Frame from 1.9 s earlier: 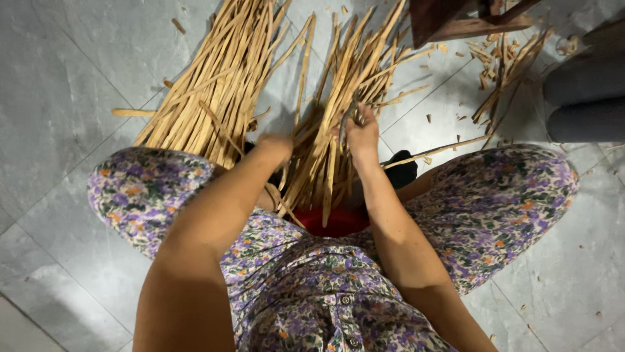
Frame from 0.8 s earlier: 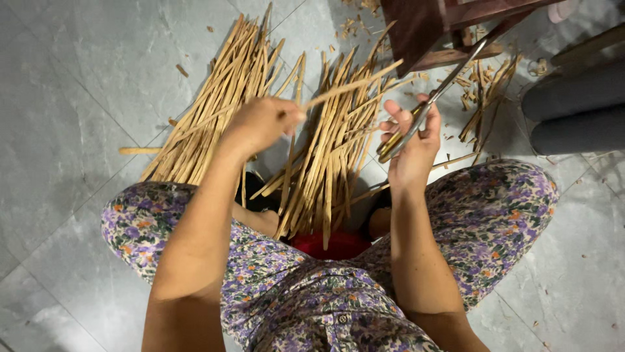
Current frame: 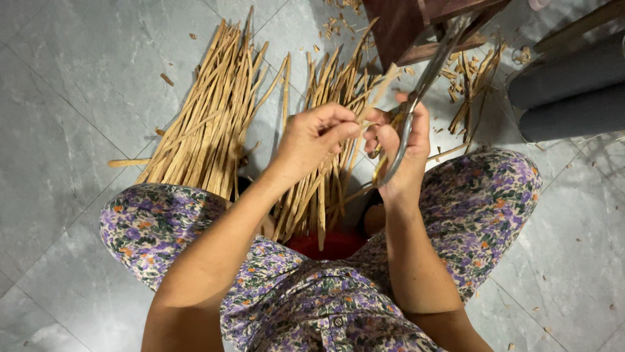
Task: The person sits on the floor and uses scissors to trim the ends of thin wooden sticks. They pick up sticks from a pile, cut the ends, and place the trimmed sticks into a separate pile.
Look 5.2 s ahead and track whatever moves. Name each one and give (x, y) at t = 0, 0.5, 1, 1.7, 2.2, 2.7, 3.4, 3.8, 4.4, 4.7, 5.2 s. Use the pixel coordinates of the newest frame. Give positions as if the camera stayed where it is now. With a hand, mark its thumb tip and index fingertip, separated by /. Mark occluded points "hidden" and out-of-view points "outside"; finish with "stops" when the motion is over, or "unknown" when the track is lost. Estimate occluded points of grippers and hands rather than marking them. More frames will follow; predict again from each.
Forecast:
metal scissors: (414, 98) (378, 113) (385, 107) (371, 109) (358, 111) (359, 117) (305, 147) (343, 127) (397, 121) (400, 126) (387, 116)
wide flat tan stick: hidden hidden hidden hidden (236, 137) (282, 90) (301, 64) (310, 97) (358, 153) (363, 157) (336, 130)
left hand: (356, 126)/(359, 123) (346, 120)/(349, 117) (349, 126)/(351, 121) (286, 112)/(280, 104) (237, 133)/(227, 141) (286, 87)/(280, 82) (308, 55)/(312, 43) (319, 75)/(324, 71) (373, 135)/(373, 128) (377, 146)/(374, 135) (352, 100)/(348, 96)
right hand: (384, 125)/(400, 101) (357, 145)/(368, 110) (363, 134)/(371, 114) (359, 126)/(360, 112) (345, 130)/(347, 119) (341, 130)/(351, 115) (290, 165)/(293, 148) (328, 141)/(339, 114) (378, 162)/(387, 116) (378, 162)/(386, 119) (358, 144)/(373, 113)

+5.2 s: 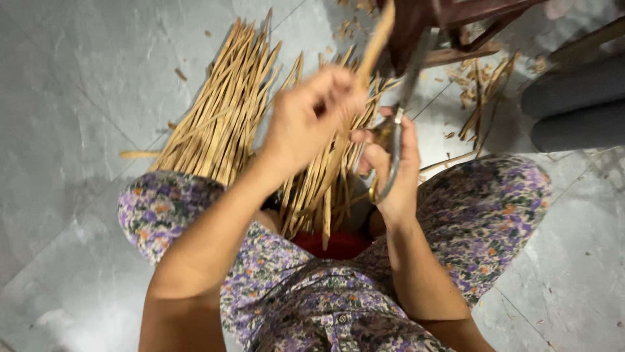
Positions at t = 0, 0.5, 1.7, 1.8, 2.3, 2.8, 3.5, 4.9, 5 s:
metal scissors: (398, 115) (347, 134) (338, 145) (337, 142) (331, 135) (318, 144) (367, 112) (353, 138) (350, 141)
wide flat tan stick: (346, 127) (340, 110) hidden hidden hidden hidden hidden hidden hidden
thin tan stick: hidden hidden (241, 136) (240, 130) (289, 80) (313, 86) (330, 105) hidden hidden
left hand: (364, 98)/(360, 93) (270, 23)/(273, 38) (242, 139)/(238, 140) (239, 131)/(235, 136) (298, 77)/(299, 79) (318, 79)/(322, 75) (334, 110)/(341, 114) (272, 81)/(273, 82) (268, 102)/(263, 110)
right hand: (367, 143)/(384, 113) (327, 141)/(335, 124) (327, 149)/(341, 136) (326, 149)/(341, 135) (317, 140)/(327, 123) (304, 157)/(311, 136) (352, 141)/(363, 106) (344, 141)/(352, 126) (343, 148)/(352, 132)

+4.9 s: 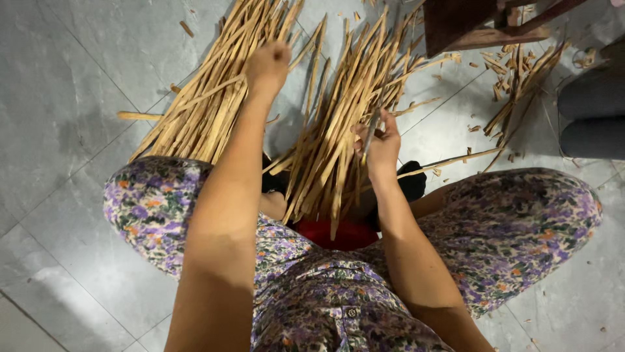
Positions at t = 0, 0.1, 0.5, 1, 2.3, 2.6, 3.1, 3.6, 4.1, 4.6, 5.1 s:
metal scissors: (373, 122) (369, 124) (342, 134) (346, 124) (415, 102) (514, 108) (507, 116) (427, 133) (438, 124) (366, 122) (369, 126)
flat tan stick: hidden hidden (258, 105) (286, 74) (364, 82) (403, 132) (383, 129) (376, 135) (382, 145) (347, 81) (338, 100)
left hand: (290, 47)/(292, 48) (283, 70)/(277, 78) (271, 115)/(263, 111) (297, 66)/(288, 57) (373, 90)/(377, 67) (423, 152)/(428, 129) (403, 128)/(411, 126) (393, 121)/(398, 119) (405, 138)/(407, 132) (354, 36)/(352, 38) (281, 42)/(278, 49)
right hand: (363, 125)/(374, 109) (361, 132)/(372, 115) (332, 143)/(344, 130) (339, 126)/(348, 111) (383, 129)/(405, 96) (451, 127)/(500, 95) (465, 148)/(481, 102) (398, 169)/(411, 118) (410, 162)/(418, 120) (338, 145)/(348, 120) (354, 128)/(369, 112)

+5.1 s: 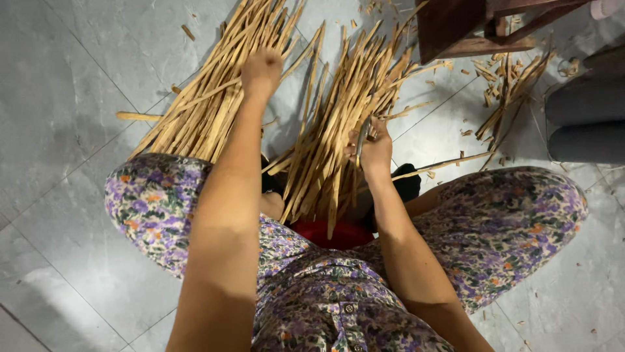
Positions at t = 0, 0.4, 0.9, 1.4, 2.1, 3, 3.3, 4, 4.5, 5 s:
metal scissors: (365, 129) (367, 131) (353, 125) (325, 137) (359, 111) (403, 117) (393, 123) (421, 112) (377, 110) (360, 121)
flat tan stick: hidden (255, 106) (276, 120) (297, 65) (347, 91) (366, 107) (375, 109) (378, 121) (355, 112) hidden
left hand: (282, 47)/(278, 54) (280, 114)/(252, 97) (275, 88)/(272, 95) (301, 50)/(297, 56) (341, 74)/(349, 55) (369, 97)/(373, 93) (376, 110)/(378, 109) (382, 118)/(384, 110) (337, 35)/(338, 25) (280, 98)/(275, 98)
right hand: (351, 130)/(366, 116) (357, 138)/(369, 123) (333, 143)/(343, 131) (308, 135)/(319, 123) (334, 130)/(349, 106) (375, 139)/(389, 105) (367, 147)/(382, 110) (392, 131)/(403, 110) (348, 125)/(363, 106) (354, 139)/(365, 116)

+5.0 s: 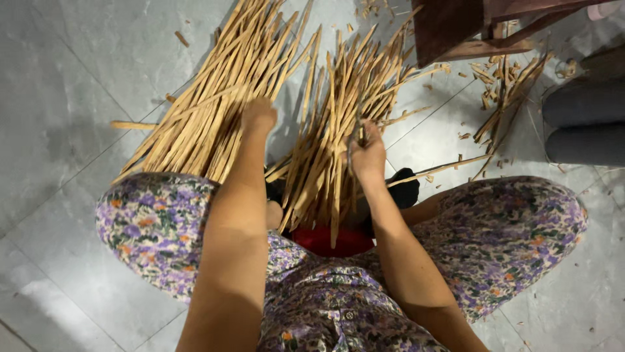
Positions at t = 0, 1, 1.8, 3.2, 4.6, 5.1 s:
metal scissors: (357, 127) (350, 113) (297, 160) (485, 134) (482, 125) (481, 125)
long tan stick: (260, 103) (347, 75) (297, 1) (376, 145) (368, 141) (368, 140)
left hand: (276, 104)/(271, 104) (347, 85)/(344, 80) outside (374, 152)/(377, 141) (366, 148)/(369, 141) (366, 148)/(368, 141)
right hand: (352, 145)/(362, 122) (335, 123)/(348, 106) (285, 170)/(290, 153) (457, 157)/(479, 111) (449, 149)/(471, 113) (448, 140)/(461, 115)

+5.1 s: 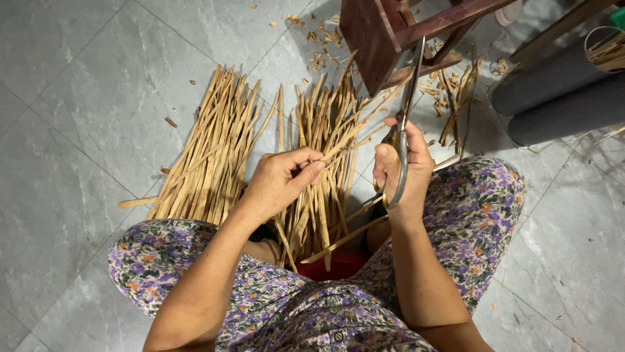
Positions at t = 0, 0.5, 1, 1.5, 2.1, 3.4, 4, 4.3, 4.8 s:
metal scissors: (401, 125) (307, 166) (312, 164) (320, 156) (330, 160) (315, 182) (314, 153) (306, 161) (289, 207)
long tan stick: (322, 160) (272, 141) (278, 141) (304, 140) hidden hidden hidden hidden hidden
long bent tan stick: hidden hidden hidden hidden hidden (266, 177) (284, 120) (288, 127) (263, 107)
left hand: (322, 166)/(324, 161) (268, 98)/(274, 99) (263, 80)/(272, 85) (266, 86)/(274, 88) (307, 185)/(282, 178) (258, 177)/(257, 181) (283, 123)/(272, 112) (289, 145)/(292, 140) (265, 107)/(283, 106)
right hand: (378, 142)/(387, 122) (290, 190)/(298, 165) (293, 182)/(308, 159) (303, 167)/(314, 150) (323, 168)/(332, 148) (309, 187)/(318, 171) (301, 165)/(313, 145) (290, 176)/(295, 159) (272, 206)/(273, 186)

